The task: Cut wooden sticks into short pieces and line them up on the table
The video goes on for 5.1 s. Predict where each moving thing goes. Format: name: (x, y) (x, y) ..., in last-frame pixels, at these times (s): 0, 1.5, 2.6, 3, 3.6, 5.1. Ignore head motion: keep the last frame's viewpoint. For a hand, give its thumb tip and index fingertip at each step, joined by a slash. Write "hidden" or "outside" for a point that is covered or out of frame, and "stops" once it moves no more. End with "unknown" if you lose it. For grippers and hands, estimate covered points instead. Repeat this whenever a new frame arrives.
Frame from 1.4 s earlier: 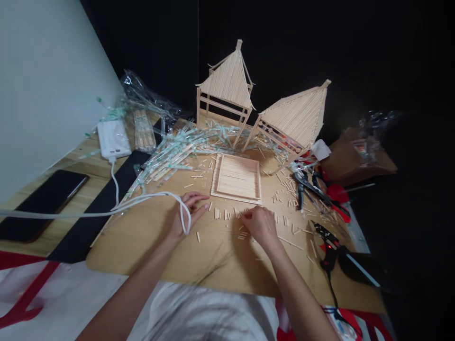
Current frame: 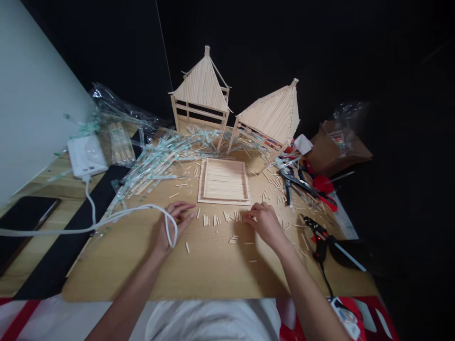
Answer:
right hand: (246, 219)/(245, 220) (258, 216)/(259, 220) (269, 218)/(268, 220) (266, 218)/(266, 221) (270, 220)/(266, 219) (254, 232)/(249, 231)

